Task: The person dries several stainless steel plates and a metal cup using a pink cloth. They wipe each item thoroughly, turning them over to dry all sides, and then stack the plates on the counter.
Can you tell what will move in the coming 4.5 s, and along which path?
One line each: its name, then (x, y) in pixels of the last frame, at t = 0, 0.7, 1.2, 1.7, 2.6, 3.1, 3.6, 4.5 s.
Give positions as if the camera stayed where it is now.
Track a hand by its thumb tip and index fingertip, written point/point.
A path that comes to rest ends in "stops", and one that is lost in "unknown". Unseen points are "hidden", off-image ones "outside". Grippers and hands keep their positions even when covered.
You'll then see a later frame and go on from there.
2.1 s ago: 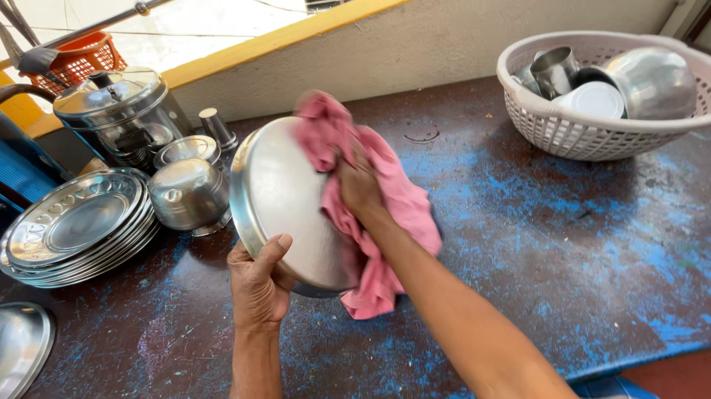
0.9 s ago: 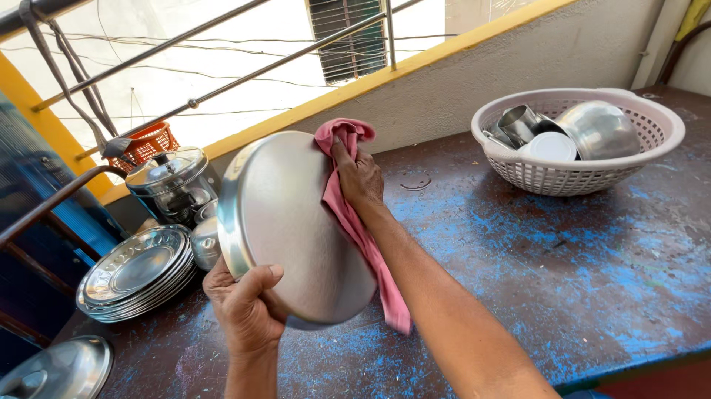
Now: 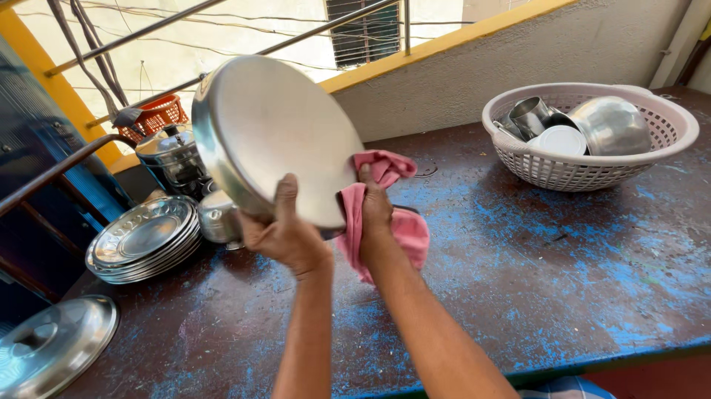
large round steel tray: (278, 144) (314, 194) (288, 183) (310, 186) (338, 172) (233, 242) (207, 310) (227, 310)
pink cloth: (383, 216) (397, 241) (375, 255) (398, 235) (385, 176) (387, 235) stops
left hand: (288, 183)/(262, 180) (296, 220)/(285, 210) (311, 212)/(272, 198) (288, 200)/(262, 198) (328, 245)/(326, 228) (233, 316)/(269, 266) (213, 364)/(246, 321) (257, 314)/(254, 300)
right hand: (364, 162)/(353, 172) (385, 177)/(380, 175) (379, 178)/(378, 179) (393, 187)/(387, 196) (379, 135)/(363, 149) (321, 216)/(313, 230) (288, 249)/(281, 262) (251, 240)/(276, 214)

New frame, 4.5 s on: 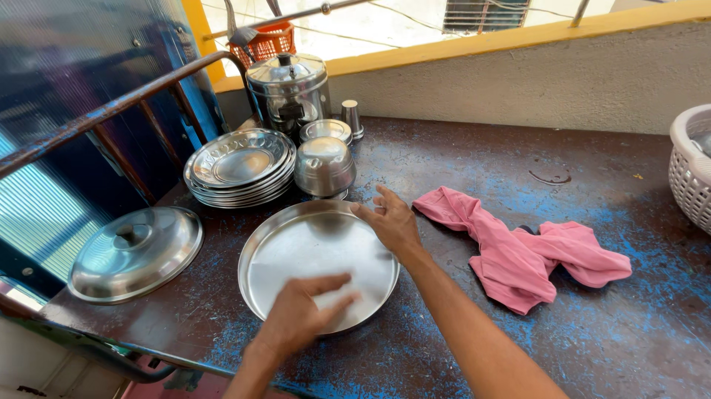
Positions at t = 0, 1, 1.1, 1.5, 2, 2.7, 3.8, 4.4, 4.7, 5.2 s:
large round steel tray: (319, 264) (319, 264) (319, 264) (319, 264) (319, 264) (319, 264) (319, 264) (319, 264) (319, 264) (306, 309)
stack of steel plates: (241, 166) (241, 166) (241, 166) (241, 166) (246, 168) (291, 193) (311, 244) (314, 258) (313, 260) (300, 242)
round steel pot with flared rim: (324, 167) (371, 156) (370, 157) (375, 157) stops
left hand: (345, 292)/(342, 274) (289, 165)/(290, 170) (251, 159)/(255, 165) (190, 150)/(183, 168) (208, 166)/(201, 171) (240, 198)/(236, 204) (260, 263)/(258, 257) (264, 279)/(244, 257) (246, 260)/(220, 251) (239, 260)/(209, 258)
right hand: (352, 207)/(380, 185) (363, 167)/(402, 146) (359, 167)/(398, 146) (294, 151)/(318, 156) (275, 163)/(289, 165) (347, 188)/(350, 187) (363, 227)/(383, 215) (369, 246)/(387, 229) (376, 242)/(395, 227) (363, 226)/(378, 220)

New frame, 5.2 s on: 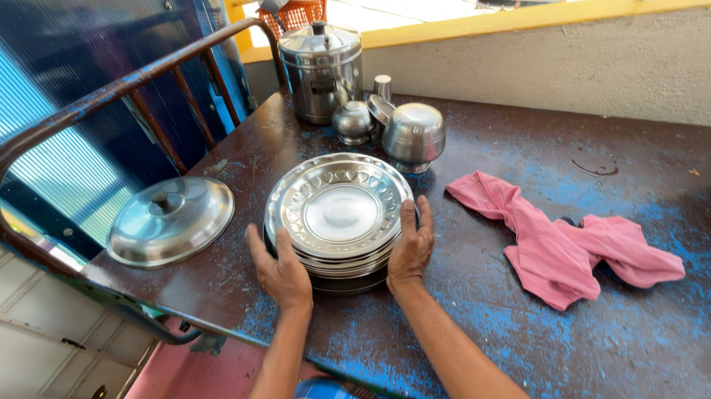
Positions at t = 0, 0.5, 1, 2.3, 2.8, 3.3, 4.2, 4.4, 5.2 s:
large round steel tray: (344, 282) (291, 211) (282, 203) (286, 188) stops
pink cloth: (555, 244) (555, 244) (555, 244) (555, 244) (565, 237) (632, 273) outside outside outside
stack of steel plates: (340, 215) (282, 160) (275, 153) (288, 147) stops
tall steel cup: hidden hidden hidden outside outside outside outside outside (703, 218)
left hand: (283, 229)/(251, 227) (303, 205)/(227, 200) (301, 201)/(228, 188) (304, 192)/(295, 169) (565, 235)/(558, 217) outside/(709, 269) outside outside (687, 172)/(668, 185)
right hand: (409, 200)/(419, 196) (332, 203)/(346, 164) (304, 202)/(335, 164) (465, 215)/(493, 171) (644, 209)/(622, 205) outside outside outside outside

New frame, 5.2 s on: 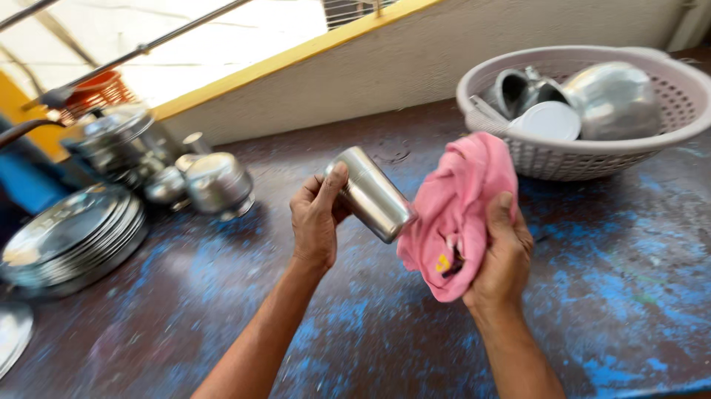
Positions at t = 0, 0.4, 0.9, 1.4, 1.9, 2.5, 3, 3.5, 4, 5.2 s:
pink cloth: (458, 213) (309, 245) (296, 250) (269, 213) (350, 241) (355, 247) (332, 264) (351, 269) (334, 268) (349, 277)
tall steel cup: (372, 194) (285, 275) (294, 234) (294, 236) (293, 239) (307, 237) (300, 255) hidden hidden (303, 234)
left hand: (334, 165)/(342, 175) (268, 243)/(286, 222) (267, 227)/(294, 212) (284, 231)/(314, 223) (257, 225)/(302, 218) (307, 237)/(298, 226) (285, 236)/(295, 245) (340, 293)/(324, 259) (349, 284)/(319, 235) (272, 218)/(307, 214)
right hand: (503, 197)/(483, 187) (297, 245)/(301, 216) (277, 279)/(273, 251) (288, 240)/(284, 228) (349, 205)/(345, 206) (341, 198)/(346, 195) (316, 229)/(317, 221) (314, 236)/(312, 229) (321, 208)/(324, 199) (325, 229)/(326, 219)

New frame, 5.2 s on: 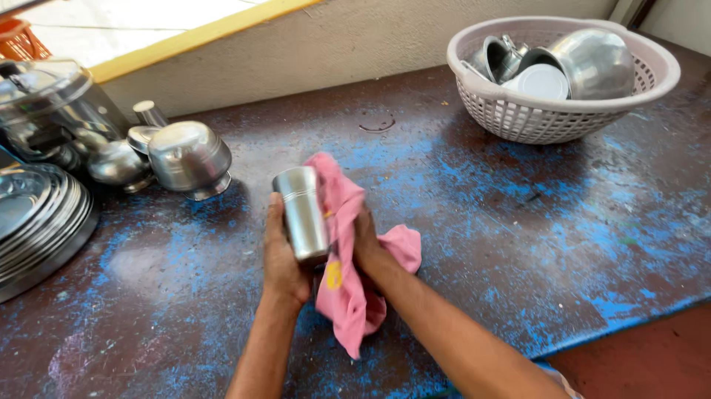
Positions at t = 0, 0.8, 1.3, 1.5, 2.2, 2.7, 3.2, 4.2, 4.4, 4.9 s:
pink cloth: (353, 255) (352, 269) (357, 257) (342, 252) (340, 263) (337, 268) (358, 256) (361, 257) (347, 255) (361, 240)
tall steel cup: (302, 213) (297, 204) (312, 232) (298, 185) (286, 198) (266, 199) (302, 223) (309, 230) (290, 189) (307, 221)
left hand: (269, 197)/(303, 191) (289, 208)/(309, 210) (292, 216)/(315, 215) (286, 217)/(307, 209) (290, 228)/(305, 211) (268, 224)/(298, 210) (278, 217)/(301, 209) (290, 225)/(310, 227) (289, 220)/(307, 219) (274, 214)/(304, 204)
right hand: (327, 206)/(324, 195) (322, 214)/(322, 206) (326, 204)/(325, 199) (298, 247)/(293, 225) (302, 258)/(287, 236) (309, 231)/(297, 217) (323, 213)/(314, 202) (330, 212)/(325, 210) (326, 219)/(322, 212) (341, 205)/(328, 187)

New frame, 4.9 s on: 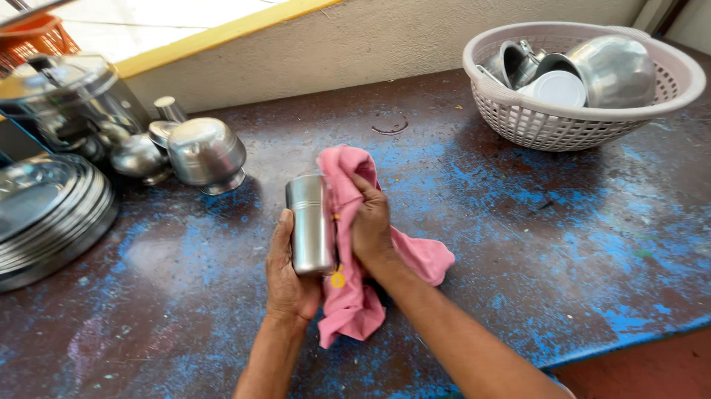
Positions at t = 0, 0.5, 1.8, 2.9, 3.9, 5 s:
pink cloth: (364, 244) (361, 268) (279, 243) (306, 237) (295, 246) (288, 242)
tall steel cup: (311, 224) (304, 213) (311, 213) (324, 239) (313, 241) (321, 257)
left hand: (279, 216)/(308, 207) (268, 211)/(317, 196) (263, 218)/(283, 197) (297, 220)/(297, 201) (304, 219)/(303, 207) (270, 215)/(286, 196)
right hand: (345, 208)/(334, 191) (347, 200)/(350, 182) (323, 250)/(329, 186) (326, 283)/(321, 245) (319, 283)/(320, 248) (343, 281)/(300, 285)

